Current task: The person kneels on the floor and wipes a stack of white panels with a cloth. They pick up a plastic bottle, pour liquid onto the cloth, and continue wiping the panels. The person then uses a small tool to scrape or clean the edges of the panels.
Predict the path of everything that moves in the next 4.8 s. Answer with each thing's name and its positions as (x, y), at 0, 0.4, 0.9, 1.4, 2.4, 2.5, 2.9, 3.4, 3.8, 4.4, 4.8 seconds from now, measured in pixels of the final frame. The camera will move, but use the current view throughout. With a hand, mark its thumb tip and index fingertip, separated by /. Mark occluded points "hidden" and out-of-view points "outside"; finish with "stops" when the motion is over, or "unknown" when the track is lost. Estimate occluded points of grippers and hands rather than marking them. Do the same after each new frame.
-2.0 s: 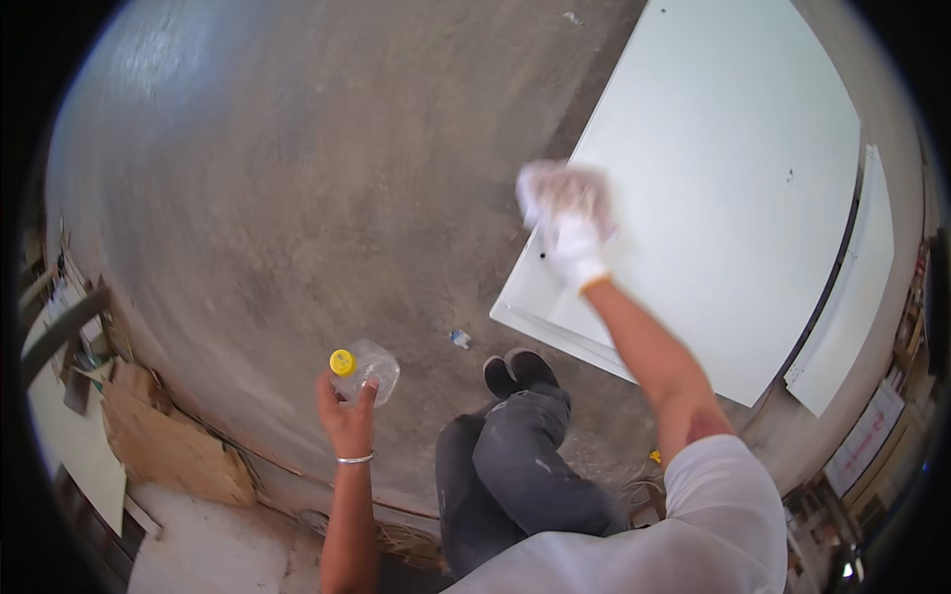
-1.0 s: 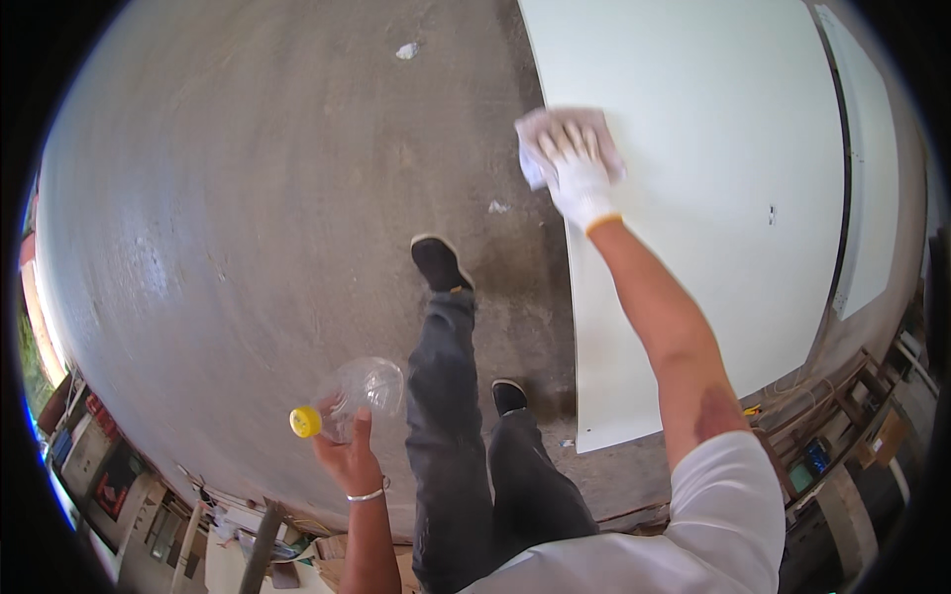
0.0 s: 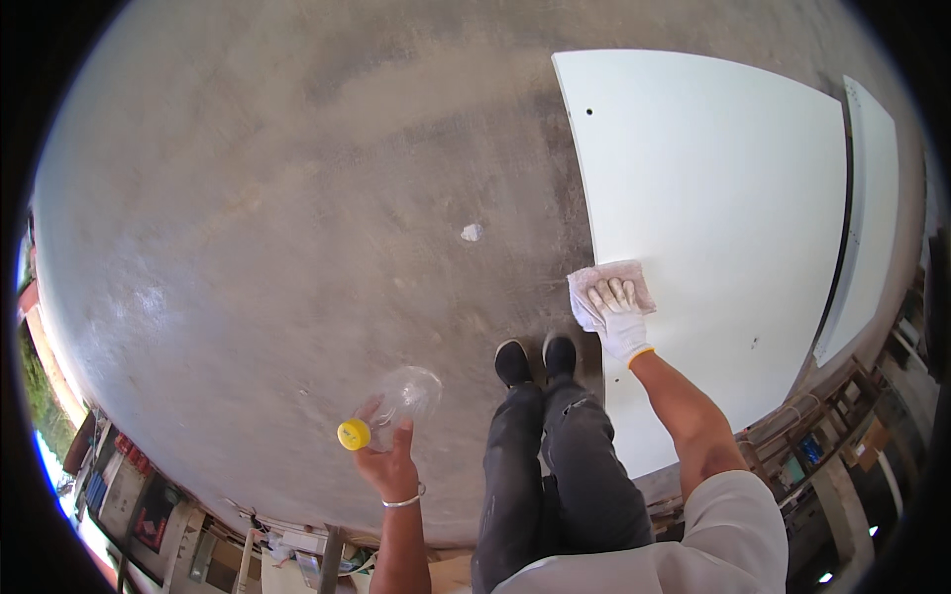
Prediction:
pale pink cloth: (609, 293) (576, 134) (557, 102) (530, 86) (535, 101) (561, 101) (587, 104) (758, 102) (716, 86) (694, 85) (736, 88)
clear plastic bottle with yellow cap: (395, 407) (390, 277) (472, 162) (477, 114) outside outside outside outside outside outside hidden
left hand: (405, 421)/(371, 402) (403, 297)/(361, 270) (496, 180)/(432, 146) (497, 143)/(427, 64) outside outside outside outside outside unknown
right hand: (593, 321)/(586, 289) (563, 166)/(552, 133) (549, 132)/(534, 100) (512, 102)/(506, 72) (504, 97)/(533, 82) (534, 98)/(560, 89) (560, 99)/(586, 98) (741, 91)/(758, 94) (701, 71)/(717, 73) (681, 70)/(693, 71) (731, 76)/(732, 79)

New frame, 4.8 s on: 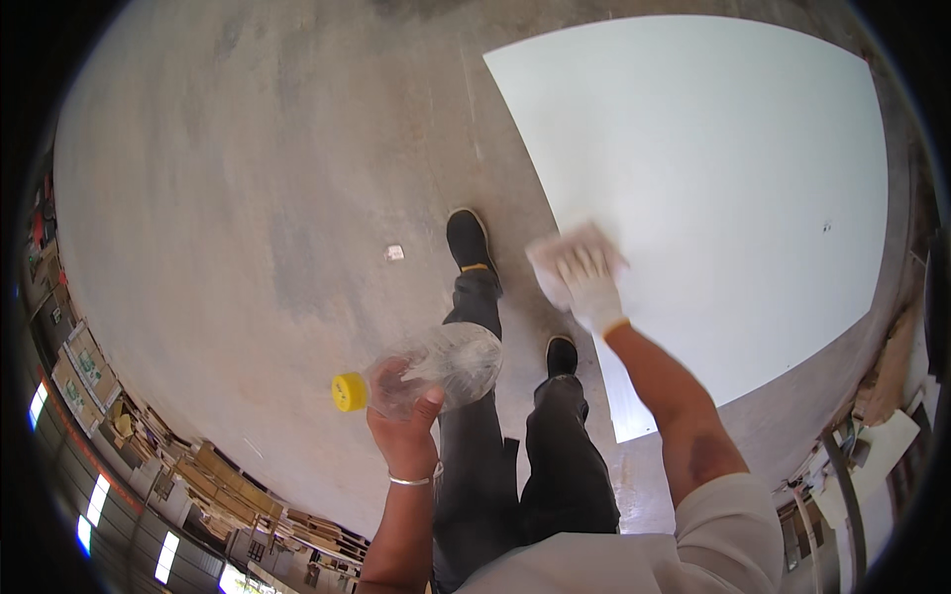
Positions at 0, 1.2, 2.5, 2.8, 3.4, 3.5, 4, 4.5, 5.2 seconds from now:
pale pink cloth: (574, 260) (539, 136) (551, 100) (682, 51) (706, 37) (701, 33) (526, 71) (679, 35) (723, 53)
clear plastic bottle with yellow cap: (428, 371) (364, 273) outside outside hidden hidden outside hidden hidden
left hand: (437, 388)/(399, 356) (371, 286)/(343, 262) outside outside unknown
right hand: (569, 287)/(561, 260) (539, 162)/(526, 130) (524, 112)/(548, 94) (641, 49)/(662, 43) (686, 31)/(712, 27) (694, 35)/(710, 34) (496, 59)/(522, 53) (658, 24)/(681, 28) (705, 44)/(724, 46)

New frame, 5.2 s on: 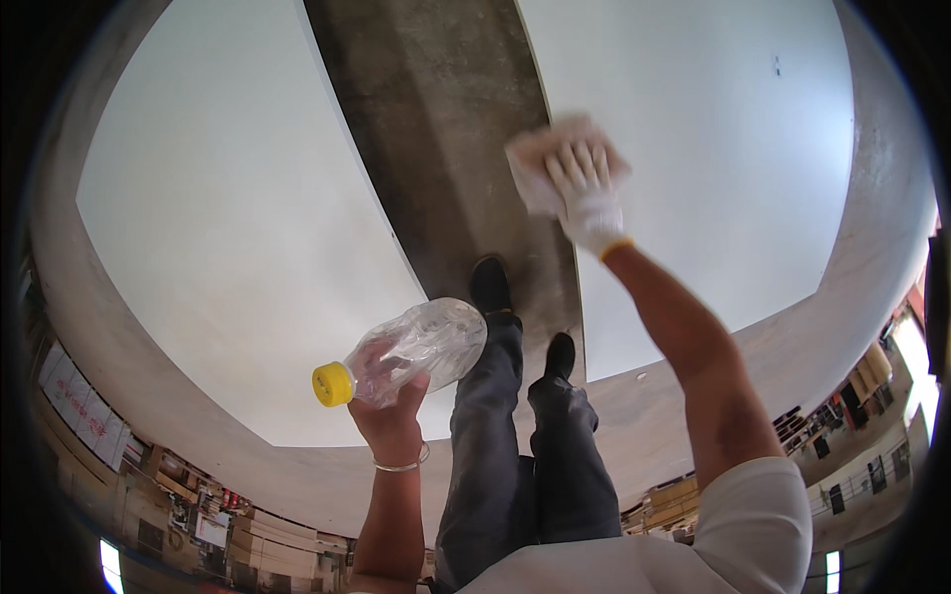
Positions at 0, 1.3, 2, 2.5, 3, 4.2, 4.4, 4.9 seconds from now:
pale pink cloth: (565, 165) (566, 279) (478, 163) (530, 188) (549, 206) (523, 226) (544, 316) (509, 113)
clear plastic bottle with yellow cap: (410, 350) (398, 260) (340, 73) (484, 59) (503, 127) (419, 206) (408, 202) (425, 204)
left hand: (422, 374)/(378, 340) (407, 291)/(349, 237) (340, 93)/(337, 30) (477, 59)/(517, 62) (468, 127)/(529, 109) (414, 231)/(417, 176) (405, 225)/(404, 172) (424, 228)/(417, 170)
right hand: (561, 197)/(553, 159) (550, 314)/(548, 281) (503, 185)/(480, 159) (517, 216)/(525, 179) (536, 235)/(532, 198) (491, 239)/(510, 208) (513, 330)/(535, 306) (469, 143)/(495, 114)

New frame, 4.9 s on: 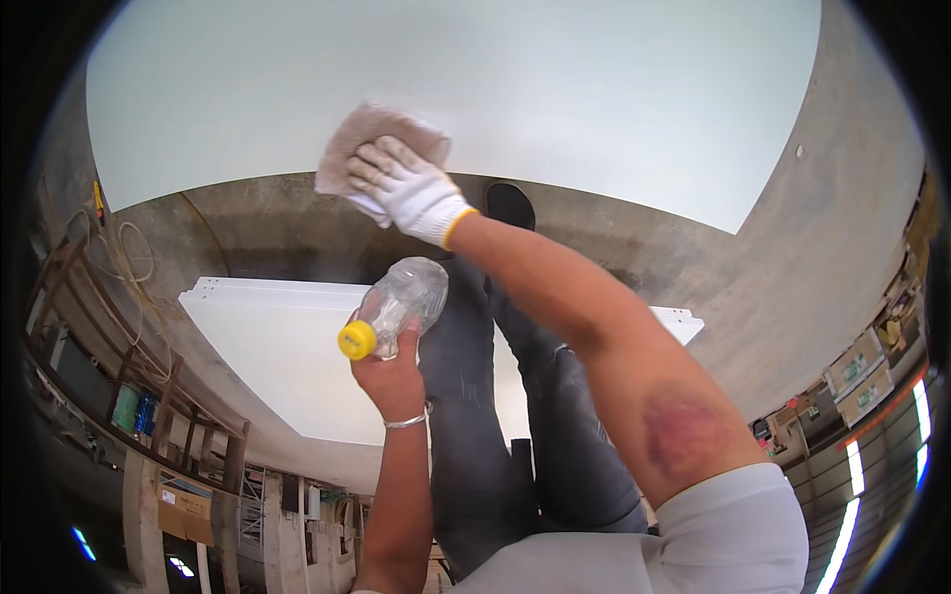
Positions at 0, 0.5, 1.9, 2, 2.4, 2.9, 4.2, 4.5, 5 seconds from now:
pale pink cloth: (379, 157) (562, 168) (193, 146) (271, 126) (138, 163) (145, 160) hidden (143, 173) (149, 134)
clear plastic bottle with yellow cap: (397, 306) (385, 313) (167, 323) (170, 323) (166, 320) (162, 324) (79, 277) (51, 262) hidden
left hand: (412, 319)/(368, 300) (400, 321)/(362, 310) (169, 330)/(168, 329) (171, 330)/(172, 330) (167, 325)/(168, 327) (162, 331)/(165, 332) (76, 281)/(80, 279) (48, 269)/(52, 266) unknown
right hand: (394, 206)/(373, 175) (556, 215)/(533, 187) (210, 169)/(198, 166) (285, 158)/(268, 151) (158, 173)/(147, 174) (161, 171)/(151, 175) (113, 77)/(125, 54) (143, 195)/(139, 189) (143, 170)/(148, 138)

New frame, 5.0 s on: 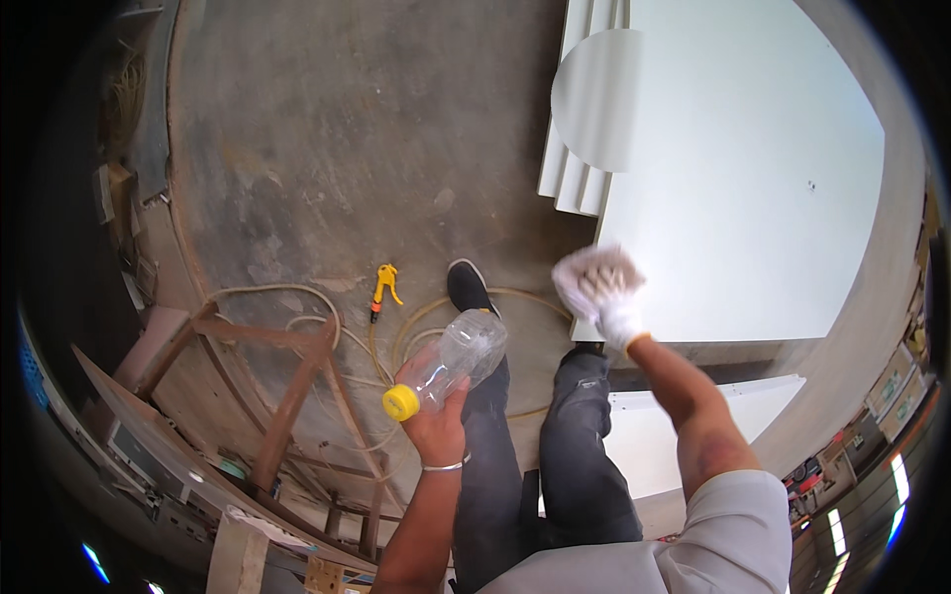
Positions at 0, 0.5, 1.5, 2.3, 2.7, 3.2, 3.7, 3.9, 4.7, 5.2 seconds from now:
pale pink cloth: (596, 281) (623, 68) (609, 217) (609, 262) (399, 298) (461, 317) (265, 350) (212, 459) (130, 487) (126, 484)
clear plastic bottle with yellow cap: (452, 361) (425, 239) outside (665, 12) (678, 196) (616, 221) (338, 256) (268, 370) (152, 460) (149, 461)
small white stick tool: hidden hidden hidden hidden hidden (196, 476) (196, 476) (196, 476) (196, 476) (222, 429)
left hand: (464, 378)/(424, 355) (436, 264)/(389, 228) outside (638, 1)/outside (650, 170)/(675, 149) (592, 152)/(635, 206) (338, 198)/(380, 240) (260, 312)/(287, 353) (143, 427)/(162, 449) (187, 444)/(193, 447)
right hand: (595, 315)/(584, 280) (609, 86)/(608, 58) (594, 222)/(610, 201) (598, 254)/(614, 258) (397, 310)/(399, 302) (414, 340)/(440, 317) (222, 358)/(276, 346) (180, 432)/(230, 480) (105, 471)/(128, 489) (109, 486)/(132, 498)

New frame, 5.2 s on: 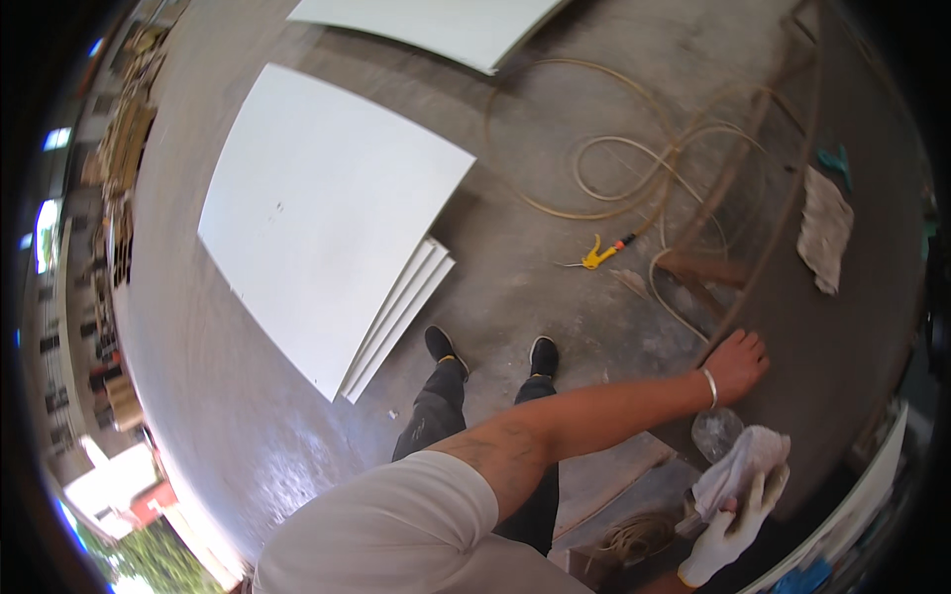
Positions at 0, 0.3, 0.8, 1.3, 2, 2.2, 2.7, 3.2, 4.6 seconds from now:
small white stick tool: (656, 357) (595, 351) (415, 366) (383, 352) (367, 333) (366, 333) (373, 326) (373, 326) (365, 337)
left hand: (749, 376)/(752, 367) (603, 356)/(604, 346) (422, 366)/(427, 370) (383, 355)/(386, 353) (353, 398)/(356, 394) stops
right hand: (736, 500)/(764, 467) (746, 491)/(785, 453) (430, 370)/(423, 358) (392, 354)/(383, 351) (371, 334)/(365, 333) (370, 333)/(362, 333) (375, 326)/(367, 327) (376, 326)/(368, 327) (368, 337)/(360, 340)

